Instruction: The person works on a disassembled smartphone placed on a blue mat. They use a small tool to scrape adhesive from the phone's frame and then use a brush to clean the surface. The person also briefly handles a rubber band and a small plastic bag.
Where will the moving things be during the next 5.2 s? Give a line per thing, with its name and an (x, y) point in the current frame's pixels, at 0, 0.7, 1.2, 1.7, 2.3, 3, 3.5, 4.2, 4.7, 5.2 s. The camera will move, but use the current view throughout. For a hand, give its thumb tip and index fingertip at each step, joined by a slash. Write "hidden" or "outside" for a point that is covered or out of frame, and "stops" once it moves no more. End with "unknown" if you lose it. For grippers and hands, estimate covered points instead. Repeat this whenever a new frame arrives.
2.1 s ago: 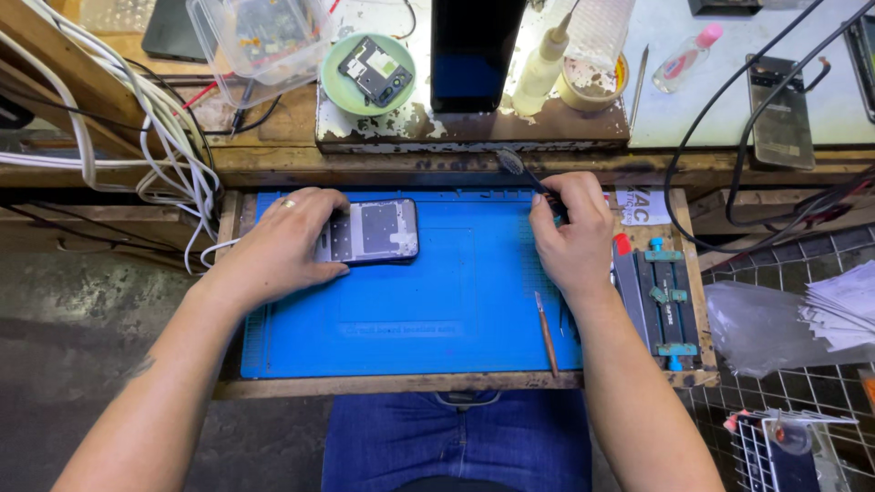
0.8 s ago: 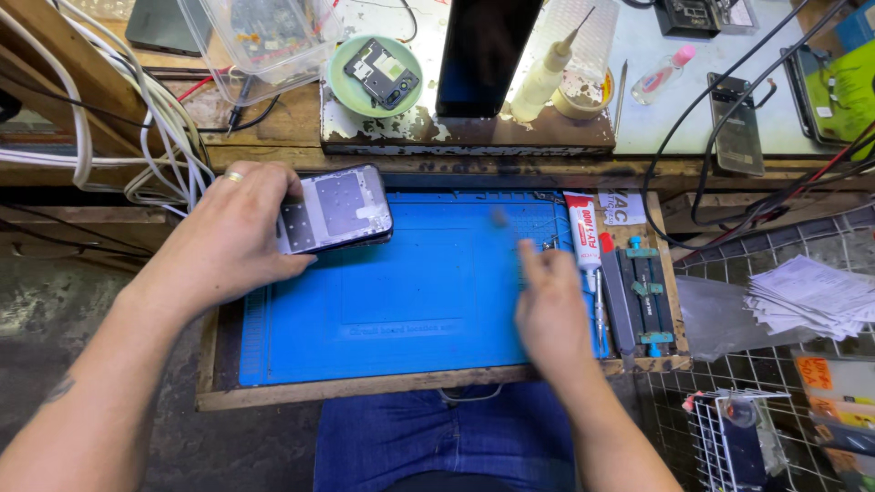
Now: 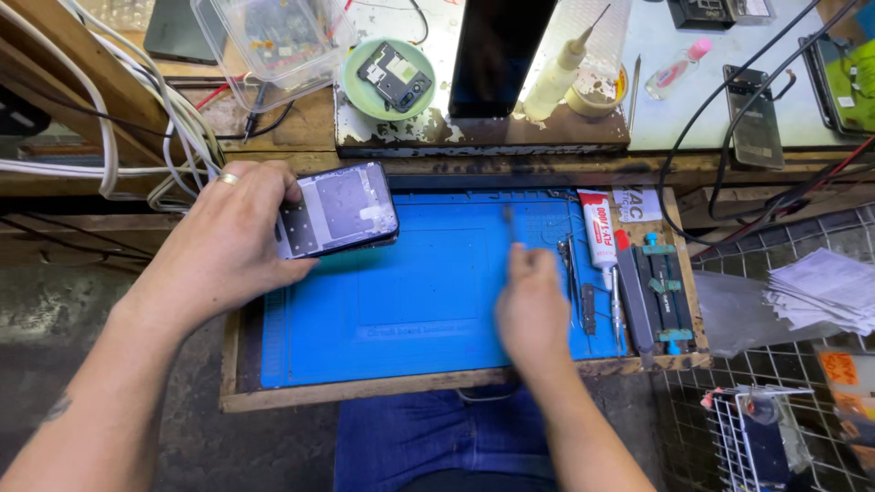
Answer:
disassembled smartphone: (335, 210) (327, 207) (323, 206) (321, 204) (317, 205) (328, 206) (333, 213) (334, 206) (330, 208) (318, 204)
dark toothbrush: (515, 250) (496, 243) (519, 242) (422, 244) (421, 246) (413, 279) (434, 298) (441, 327) (481, 294) (417, 292)
left hand: (305, 258)/(288, 201) (295, 256)/(272, 205) (294, 256)/(267, 208) (292, 257)/(265, 205) (296, 264)/(259, 211) (305, 261)/(272, 207) (304, 256)/(276, 210) (307, 257)/(276, 207) (301, 257)/(267, 216) (297, 252)/(263, 206)
right hand: (517, 277)/(520, 243) (503, 286)/(501, 244) (519, 276)/(519, 239) (430, 274)/(424, 235) (431, 280)/(425, 242) (429, 317)/(413, 276) (465, 333)/(454, 290) (479, 361)/(466, 313) (486, 345)/(477, 301) (446, 328)/(430, 286)

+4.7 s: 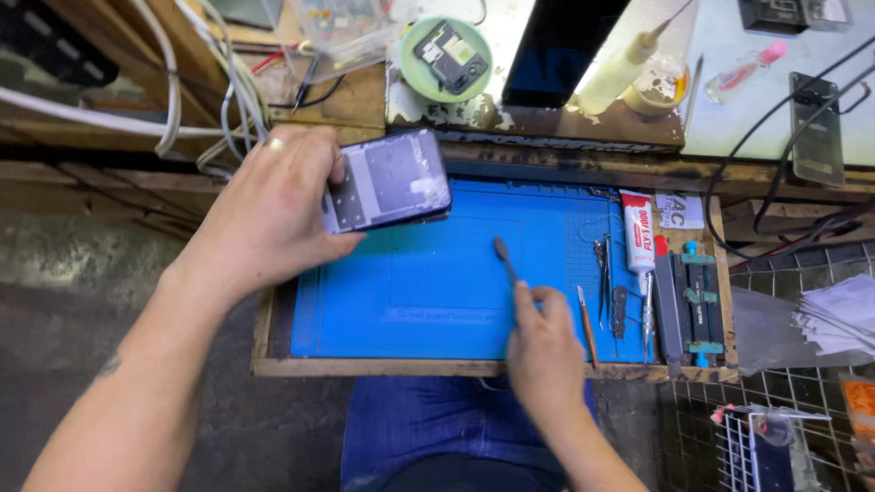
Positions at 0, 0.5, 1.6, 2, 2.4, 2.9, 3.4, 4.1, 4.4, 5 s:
disassembled smartphone: (386, 182) (376, 177) (372, 172) (372, 169) (372, 171) (375, 162) (369, 160) (373, 157) (374, 158) (377, 167)
dark toothbrush: (518, 283) (455, 275) (459, 241) (412, 255) (432, 240) (420, 221) (381, 230) (374, 234) (371, 250) (424, 231)
left hand: (351, 229)/(324, 184) (350, 223)/(324, 174) (339, 217)/(311, 174) (341, 216)/(313, 169) (340, 217)/(310, 170) (342, 211)/(312, 163) (338, 212)/(308, 161) (344, 214)/(311, 160) (343, 213)/(310, 158) (348, 208)/(317, 169)
right hand: (519, 334)/(514, 290) (481, 313)/(469, 270) (465, 285)/(447, 244) (446, 279)/(422, 242) (454, 274)/(427, 238) (439, 256)/(415, 224) (409, 251)/(375, 229) (406, 246)/(371, 225) (406, 257)/(368, 239) (450, 265)/(421, 230)

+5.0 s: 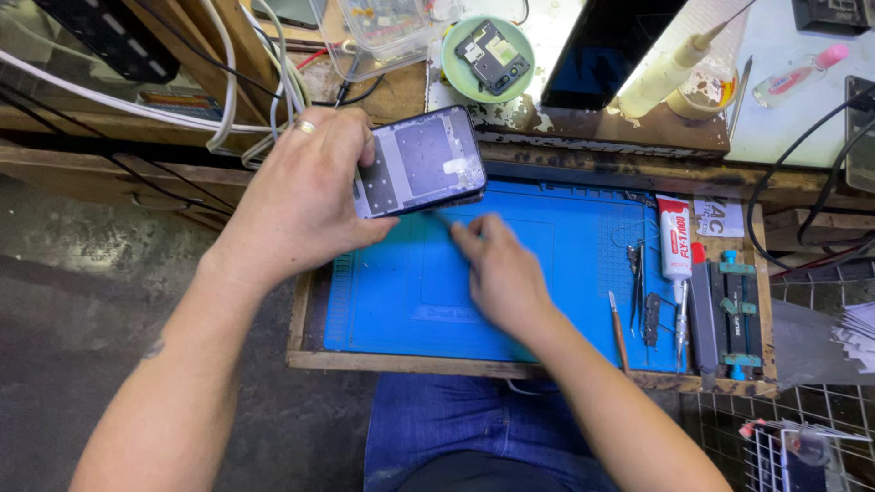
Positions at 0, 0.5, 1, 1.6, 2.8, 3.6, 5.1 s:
disassembled smartphone: (417, 163) (417, 166) (423, 176) (428, 190) (435, 199) (427, 213) (425, 210)
dark toothbrush: (454, 228) (454, 279) (463, 304) (536, 314) (567, 346) (637, 296) (705, 286)
copper-handled craft knife: (618, 332) (618, 332) (618, 332) (618, 332) (618, 332) hidden (679, 320)
left hand: (385, 201)/(359, 161) (383, 216)/(361, 165) (388, 224)/(366, 174) (398, 237)/(379, 178) (407, 238)/(382, 191) (396, 255)/(395, 176) (393, 253)/(390, 175)
right hand: (478, 264)/(451, 227) (486, 315)/(460, 279) (494, 335)/(471, 295) (552, 363)/(536, 316) (577, 407)/(563, 354) (630, 318)/(648, 302) (699, 304)/(706, 307)

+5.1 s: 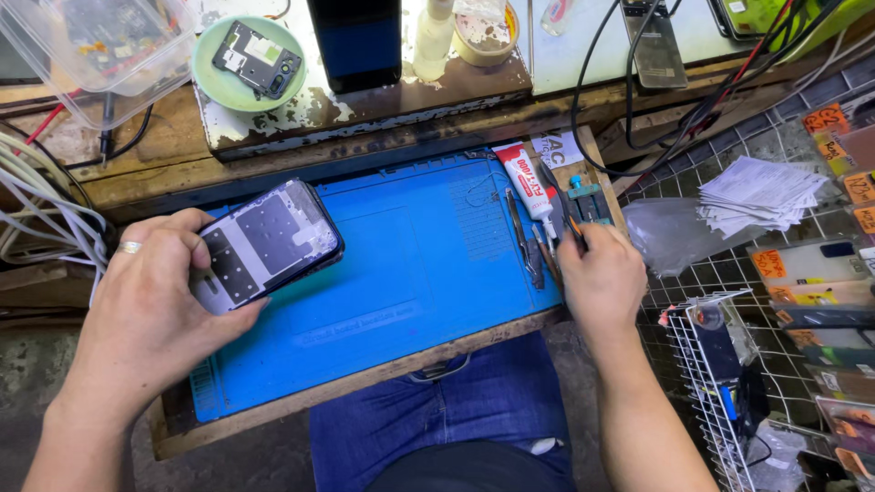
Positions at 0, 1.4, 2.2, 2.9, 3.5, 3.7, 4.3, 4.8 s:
dark toothbrush: (569, 216) (544, 255) (521, 230) (518, 248) (505, 264) (434, 276) (602, 201) (522, 202)
thin green rubber band: (481, 193) (481, 193) (481, 193) (485, 213) (442, 256) (463, 251) (528, 235) (585, 220)
left hand: (247, 304)/(204, 228) (253, 303)/(198, 267) (244, 317)/(199, 259) (245, 316)/(191, 275) (249, 317)/(192, 283) (247, 317)/(197, 259) (250, 316)/(205, 248) (258, 314)/(203, 273)
right hand: (568, 235)/(577, 235) (564, 297)/(546, 266) (533, 258)/(524, 225) (534, 292)/(512, 261) (507, 291)/(505, 266) (457, 285)/(448, 270) (602, 220)/(607, 215) (526, 230)/(519, 205)

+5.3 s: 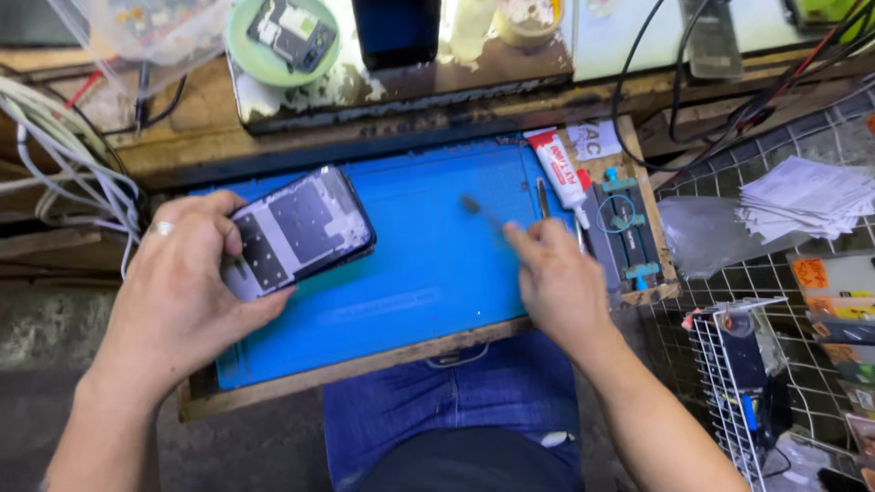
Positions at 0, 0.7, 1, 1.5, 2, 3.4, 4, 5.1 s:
dark toothbrush: (506, 228) (538, 201) (536, 201) (532, 199) (487, 209) (526, 286) (555, 267) (560, 335)
right hand: (534, 250)/(521, 217) (540, 235)/(532, 201) (541, 232)/(536, 200) (537, 233)/(527, 205) (509, 235)/(492, 207) (564, 305)/(537, 274) (568, 305)/(550, 275) (601, 376)/(577, 327)

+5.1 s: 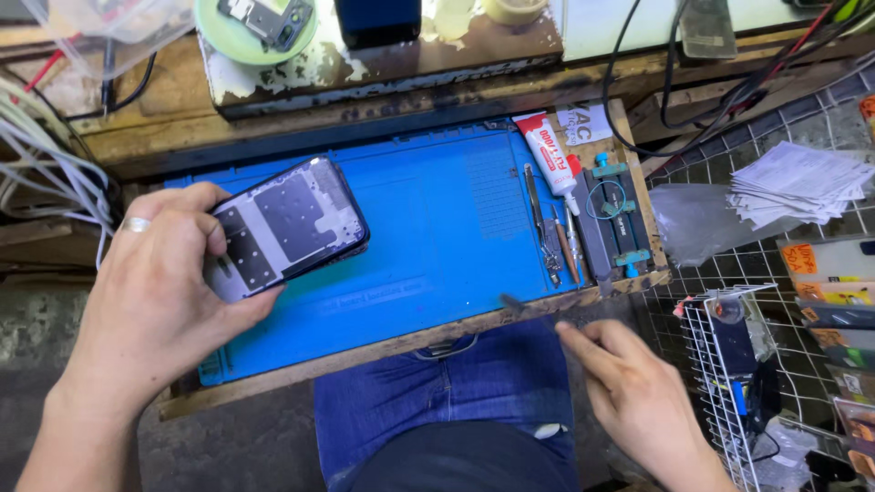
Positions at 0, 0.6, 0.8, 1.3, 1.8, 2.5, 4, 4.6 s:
dark toothbrush: (555, 324) (592, 309) (587, 308) (588, 311) (523, 337) (471, 338) (564, 280) (476, 340)
left hand: (266, 281)/(219, 220) (266, 286)/(214, 239) (267, 287)/(212, 234) (270, 285)/(218, 246) (266, 287)/(216, 241) (273, 280)/(216, 247) (258, 291)/(217, 222) (269, 284)/(212, 252)
right hand: (595, 365)/(572, 316) (627, 358)/(596, 308) (621, 353)/(593, 301) (628, 356)/(592, 302) (565, 371)/(537, 329) (509, 373)/(488, 336) (582, 323)/(559, 285) (501, 377)/(483, 337)

